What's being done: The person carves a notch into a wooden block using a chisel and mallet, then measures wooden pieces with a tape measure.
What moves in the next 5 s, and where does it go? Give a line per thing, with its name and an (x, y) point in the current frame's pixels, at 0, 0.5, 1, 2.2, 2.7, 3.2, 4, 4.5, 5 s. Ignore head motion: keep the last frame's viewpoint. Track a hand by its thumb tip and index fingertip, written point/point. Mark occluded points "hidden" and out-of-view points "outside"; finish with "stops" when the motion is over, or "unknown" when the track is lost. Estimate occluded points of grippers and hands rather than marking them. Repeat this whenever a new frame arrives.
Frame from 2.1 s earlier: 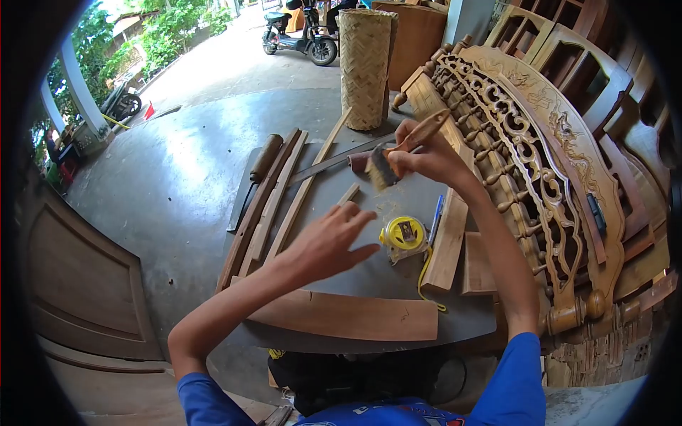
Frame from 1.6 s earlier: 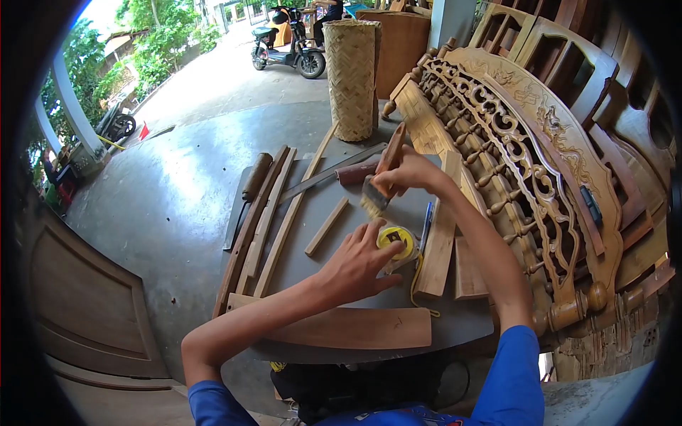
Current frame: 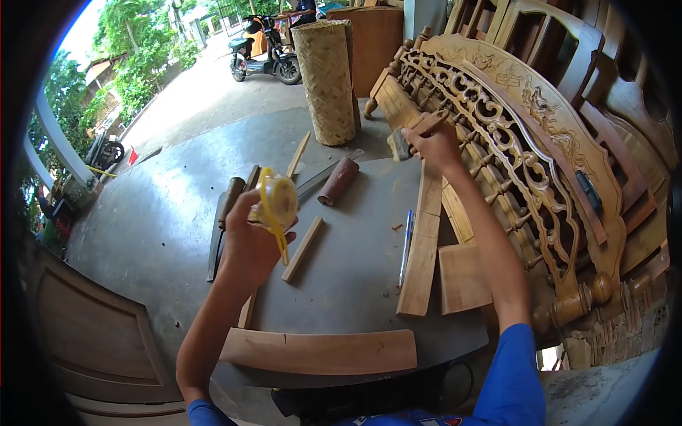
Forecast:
paintbrush with orange wooden handle: (416, 133) (444, 132) (470, 225) (468, 212) (520, 173) (286, 277) (296, 244) stops
yellow tape measure: (277, 200) (377, 209) (368, 215) stops
thick curved wooden block: (320, 351) (320, 351) (314, 353) (364, 263) (362, 278) (361, 358) (357, 286) (363, 286) (365, 292)
maroon sandpaper roll: (338, 181) (338, 181) (338, 181) (338, 181) (338, 181) (338, 181) (338, 181) (325, 166) (396, 280)
left hand: (260, 193)/(289, 196) (390, 231)/(368, 194) (337, 380)/(335, 325) (385, 318)/(382, 233) (400, 293)/(394, 245) (292, 370)/(259, 316) (300, 219)/(292, 218) (324, 198)/(321, 193) (374, 308)/(362, 272)
right hand: (400, 139)/(407, 140) (431, 126)/(433, 133) (463, 208)/(468, 184) (474, 187)/(467, 180) (512, 178)/(525, 160) (276, 365)/(275, 342) (377, 266)/(392, 266) (379, 268)/(391, 259) (404, 289)/(417, 251)

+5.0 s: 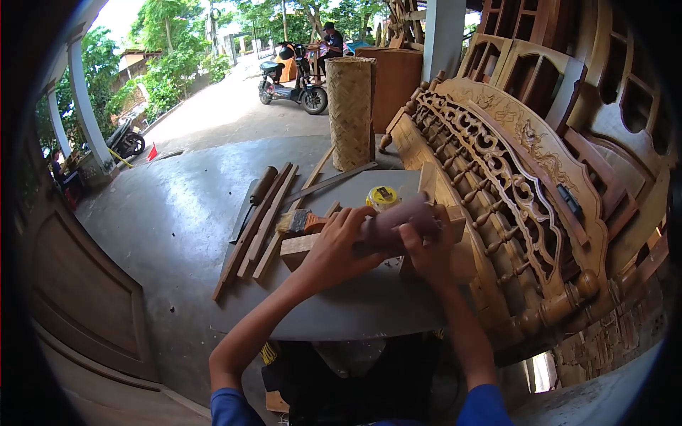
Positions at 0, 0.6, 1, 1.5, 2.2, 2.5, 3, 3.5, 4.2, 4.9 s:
thick curved wooden block: (373, 243) (293, 203) (297, 299) (327, 306) (342, 303) (368, 271) (373, 248) (364, 247) stops
maroon sandpaper roll: (399, 225) (442, 207) (434, 189) (422, 250) (418, 219) (411, 206) (449, 180) (433, 236) (439, 245) (411, 252)
long pale wooden plank: (427, 189) (427, 189) (427, 189) (427, 189) (401, 198) (396, 186) stops
short wide wooden block: (461, 261) (461, 261) (461, 261) (461, 261) (437, 206) (432, 195) (438, 205) stops
left hand: (380, 253)/(373, 220) (298, 209)/(285, 193) (258, 313)/(261, 303) (296, 338)/(312, 349) (355, 331)/(361, 285) (383, 290)/(387, 250) (382, 267)/(373, 232) (383, 268)/(370, 234) (377, 267)/(371, 235) (377, 267)/(370, 236)
right hand: (404, 230)/(415, 207) (442, 221)/(452, 202) (430, 204)/(438, 194) (423, 274)/(432, 250) (415, 240)/(426, 222) (412, 227)/(416, 207) (428, 194)/(433, 185) (426, 251)/(426, 222) (416, 266)/(414, 231) (411, 259)/(410, 233)

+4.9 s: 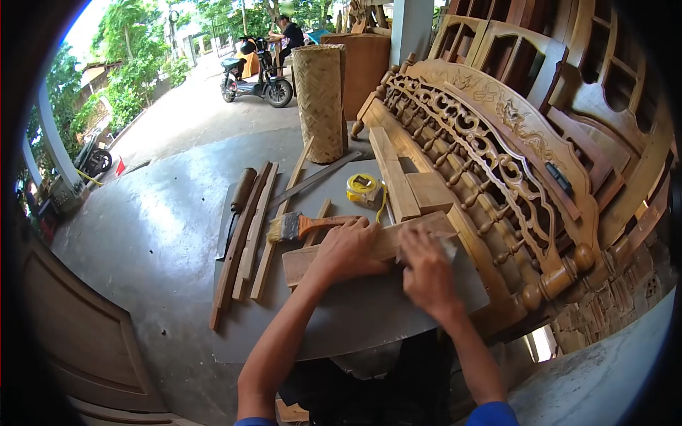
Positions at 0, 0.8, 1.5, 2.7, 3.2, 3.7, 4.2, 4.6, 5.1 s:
thick curved wooden block: (371, 245) (372, 249) (352, 267) (364, 245) (343, 253) (360, 247) (356, 249) (369, 247) (358, 223)
maroon sandpaper roll: (418, 247) (408, 254) (417, 221) (341, 239) (378, 237) (350, 244) (365, 228) (360, 228) (331, 217)
left hand: (384, 267)/(372, 235) (388, 266)/(373, 232) (399, 269)/(396, 216) (373, 287)/(363, 236) (421, 289)/(409, 234) (402, 298)/(389, 240) (401, 266)/(393, 222) (395, 262)/(381, 215) (379, 260)/(357, 201)
right hand: (420, 255)/(415, 227) (415, 260)/(411, 229) (421, 228)/(408, 206) (398, 185)/(402, 174) (396, 188)/(402, 172) (397, 189)/(400, 173) (404, 181)/(401, 174) (441, 156)/(431, 160) (416, 180)/(409, 172)

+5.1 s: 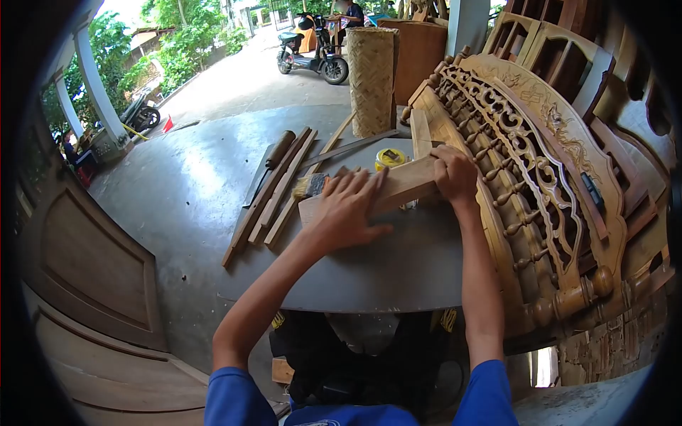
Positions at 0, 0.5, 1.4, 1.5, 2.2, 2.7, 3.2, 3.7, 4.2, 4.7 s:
thick curved wooden block: (378, 192) (374, 197) (406, 167) (411, 154) (398, 119) (382, 112) (389, 117) (402, 117) (408, 122) (394, 122)
maroon sandpaper roll: (350, 179) (362, 182) (404, 145) (406, 131) (382, 98) (350, 80) (361, 96) (365, 134) (350, 171) (343, 164)
left hand: (389, 227)/(377, 168) (412, 234)/(396, 168) (426, 183)/(413, 124) (431, 171)/(413, 107) (414, 137)/(382, 76) (381, 123)/(357, 69) (364, 122)/(372, 89) (363, 133)/(373, 118) (357, 166)/(363, 149) (345, 165)/(363, 151)
right hand: (441, 160)/(435, 152) (439, 156)/(435, 150) (472, 120)/(473, 102) (459, 94)/(465, 72) (414, 52)/(428, 31) (375, 69)/(390, 35) (382, 68)/(400, 38) (400, 58)/(418, 36) (424, 71)/(433, 36) (411, 86)/(419, 40)

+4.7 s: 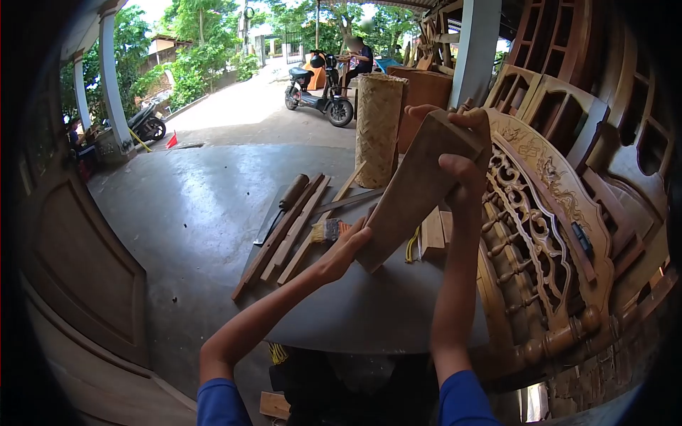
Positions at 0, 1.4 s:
left hand: (372, 222)/(382, 207) (359, 204)/(385, 213)

